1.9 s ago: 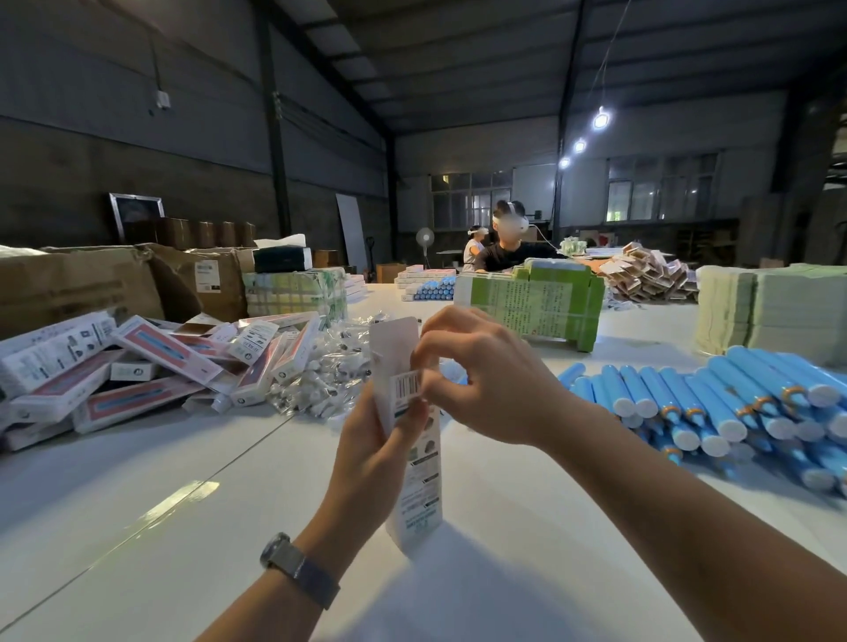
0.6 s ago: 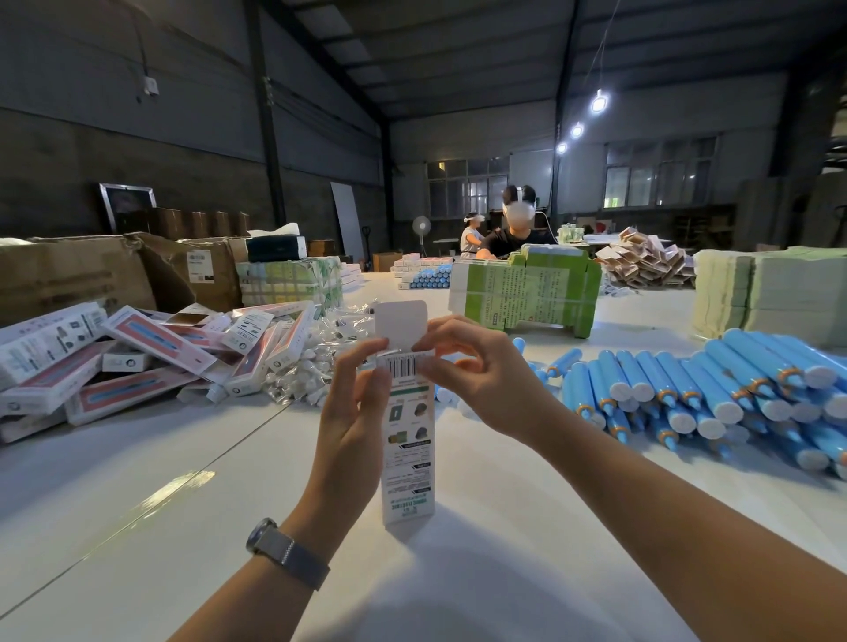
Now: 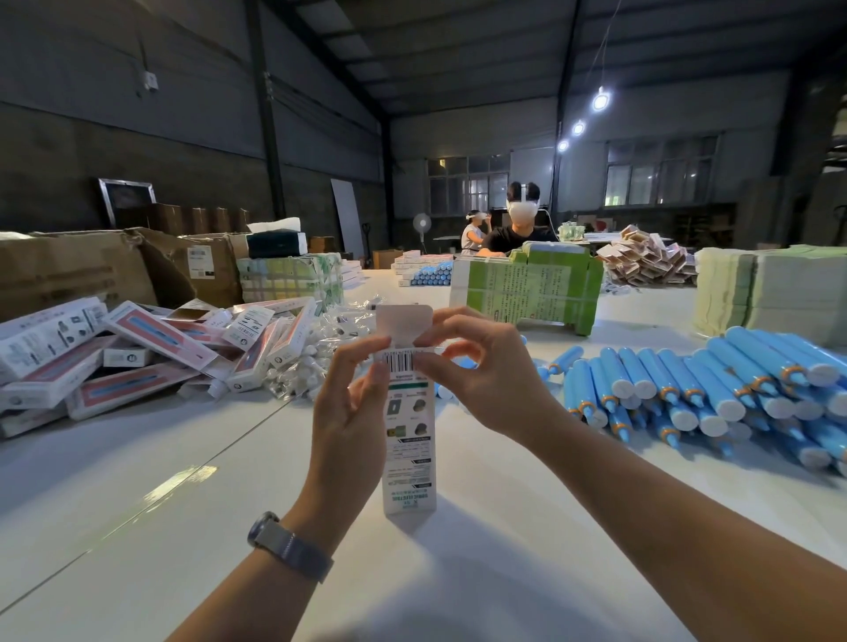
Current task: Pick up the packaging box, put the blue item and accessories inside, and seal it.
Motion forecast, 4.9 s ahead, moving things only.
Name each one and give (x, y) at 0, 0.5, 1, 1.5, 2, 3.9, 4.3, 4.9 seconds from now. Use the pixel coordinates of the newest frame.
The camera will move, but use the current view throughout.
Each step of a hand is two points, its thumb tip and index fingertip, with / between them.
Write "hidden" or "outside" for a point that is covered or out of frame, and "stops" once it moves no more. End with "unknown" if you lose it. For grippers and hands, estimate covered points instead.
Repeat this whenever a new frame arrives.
white and pink toothbrush box: (409, 426) (410, 429) (411, 431) (412, 427) (413, 427) hidden hidden outside
right hand: (411, 360)/(416, 342) (413, 350)/(409, 350) (411, 355)/(404, 348) (417, 344)/(409, 340) (422, 339)/(414, 341) unknown

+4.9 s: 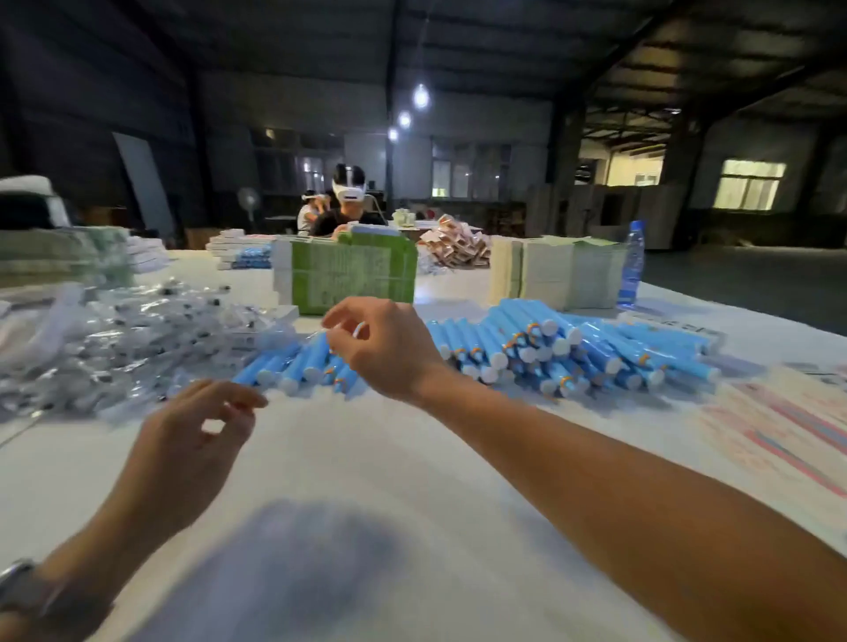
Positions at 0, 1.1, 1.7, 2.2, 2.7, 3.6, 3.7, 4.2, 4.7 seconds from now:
white and pink toothbrush box: hidden outside outside (197, 321) (236, 333) (236, 393) (227, 396) (206, 388) (166, 396)
blue electric toothbrush handle: hidden hidden hidden hidden hidden (318, 364) (313, 332) (270, 235) hidden
left hand: (241, 418)/(265, 408) outside outside (222, 362)/(225, 306) (235, 346)/(205, 373) (271, 375)/(239, 351) (279, 375)/(216, 342) (264, 365)/(179, 337) (219, 350)/(134, 340)
right hand: (332, 332)/(321, 329) (23, 336)/(7, 324) (83, 342)/(63, 328) (252, 312)/(232, 294) (332, 358)/(319, 342) (319, 356)/(310, 359) (307, 299)/(309, 298) (302, 169)/(319, 140) (205, 304)/(194, 285)

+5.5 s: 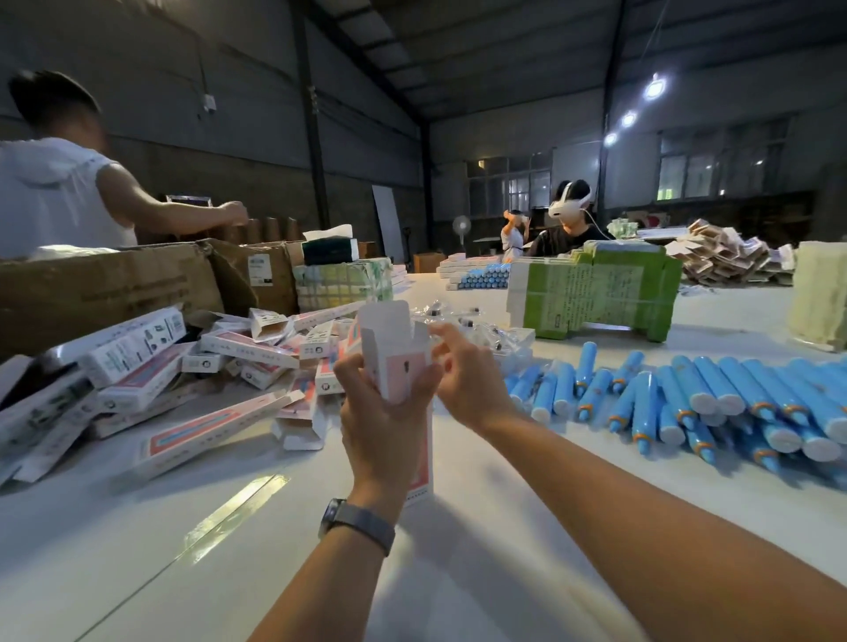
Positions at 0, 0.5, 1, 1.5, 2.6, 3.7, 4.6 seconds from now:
white and pink toothbrush box: (401, 404) (503, 424) (505, 423) (516, 440) (523, 451) stops
left hand: (442, 364)/(375, 353) (543, 403)/(475, 380) (566, 395)/(487, 367) (520, 386)/(490, 347) (498, 370)/(493, 351) (503, 365)/(506, 334) (499, 370)/(507, 367)
right hand: (426, 361)/(422, 340) (586, 242)/(631, 211) (522, 357)/(525, 354) (520, 371)/(536, 331) (532, 377)/(527, 355) (523, 354)/(517, 347) (528, 372)/(519, 355)

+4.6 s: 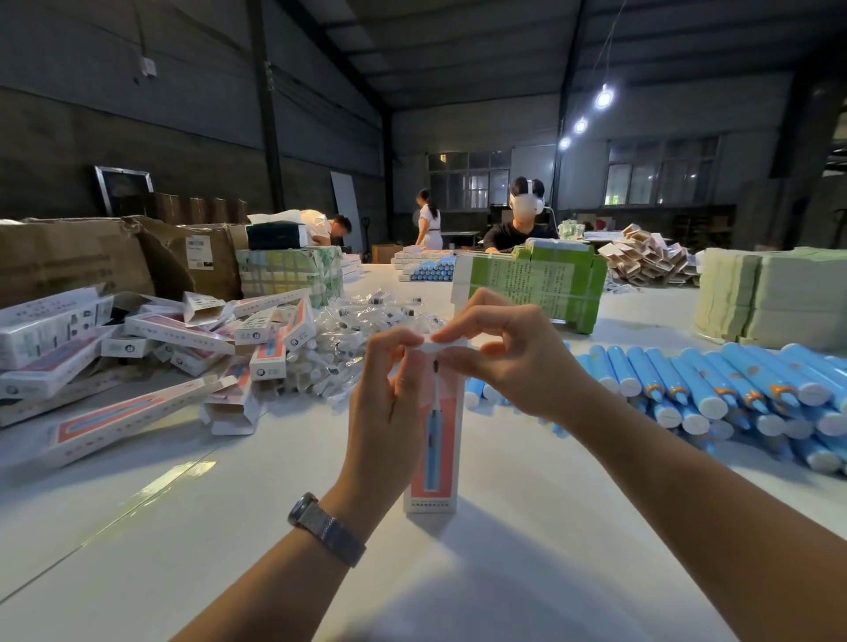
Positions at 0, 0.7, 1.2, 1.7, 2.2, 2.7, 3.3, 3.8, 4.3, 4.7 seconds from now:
white and pink toothbrush box: (434, 428) (514, 421) outside outside hidden hidden hidden hidden hidden hidden
white and pink toothbrush box: (127, 418) (127, 418) (127, 418) (127, 418) (127, 418) (129, 428) (271, 375) (437, 444) (388, 429) (396, 426)
blue electric toothbrush handle: hidden hidden hidden hidden hidden hidden hidden hidden (524, 399) (468, 365)
left hand: (414, 350)/(421, 347) (490, 381)/(478, 355) unknown
right hand: (438, 352)/(432, 336) (512, 360)/(536, 315) unknown

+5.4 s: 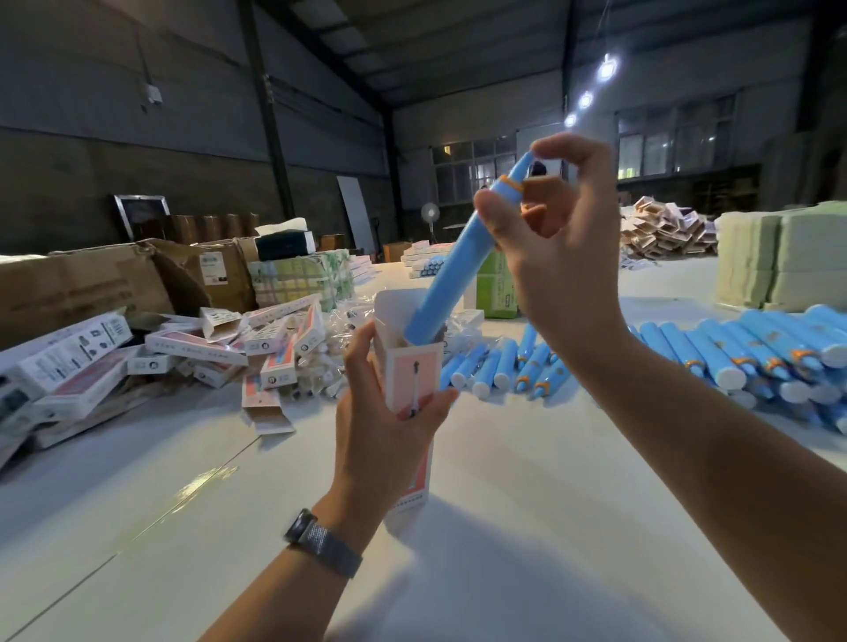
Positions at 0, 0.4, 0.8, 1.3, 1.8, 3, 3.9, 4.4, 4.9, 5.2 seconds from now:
white and pink toothbrush box: (408, 410) (374, 401) (309, 376) (292, 366) (368, 396) (367, 423) (394, 445) (412, 450) (402, 457) (395, 459)
blue electric toothbrush handle: (466, 255) (391, 329) hidden hidden hidden hidden hidden hidden hidden hidden
brush head in clear wrapper: hidden hidden hidden (390, 356) (412, 241) hidden hidden hidden hidden hidden
left hand: (461, 385)/(376, 320) (423, 374)/(355, 321) (360, 363)/(283, 329) (364, 363)/(288, 328) (416, 364)/(345, 341) (419, 367)/(378, 341) (377, 351)/(402, 338) (388, 351)/(399, 344) (391, 353)/(394, 357) (389, 356)/(398, 361)
right hand: (483, 191)/(530, 158) (395, 330)/(401, 315) (388, 389)/(370, 361) (400, 364)/(386, 337) (400, 259)/(421, 180) (408, 356)/(405, 318) (419, 372)/(418, 340) (428, 363)/(431, 348) (414, 358)/(411, 340) (419, 357)/(411, 358)

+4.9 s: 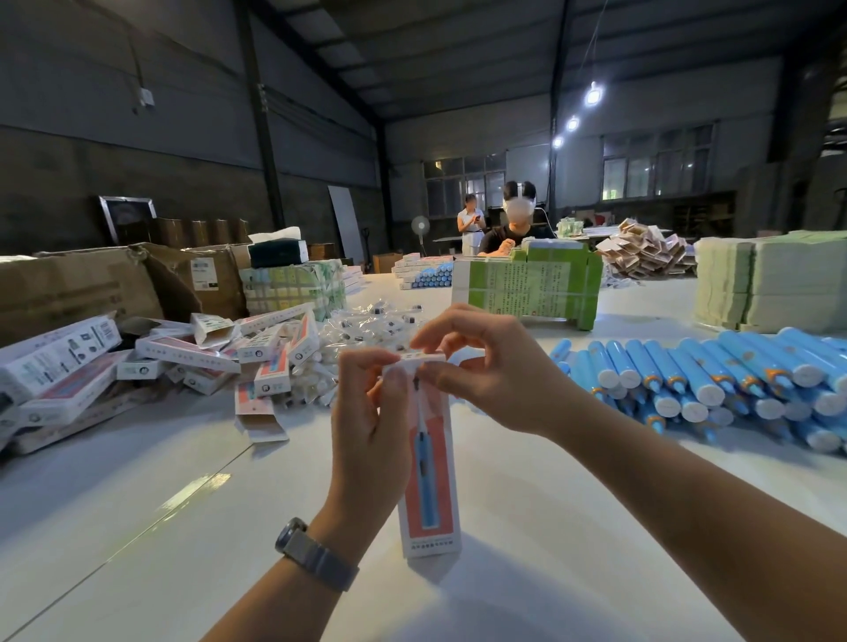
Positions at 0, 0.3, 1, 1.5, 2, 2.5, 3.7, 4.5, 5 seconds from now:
left hand: (395, 363)/(399, 366) (394, 365)/(404, 370) (378, 361)/(393, 366) (393, 364)/(405, 366) (394, 363)/(407, 368) (407, 358)/(409, 368) (406, 354)/(398, 366) unknown
right hand: (417, 368)/(415, 350) (422, 367)/(416, 368) (419, 364)/(413, 370) (442, 351)/(426, 364) (447, 358)/(427, 365) (428, 367)/(415, 364) (418, 369)/(410, 367) unknown

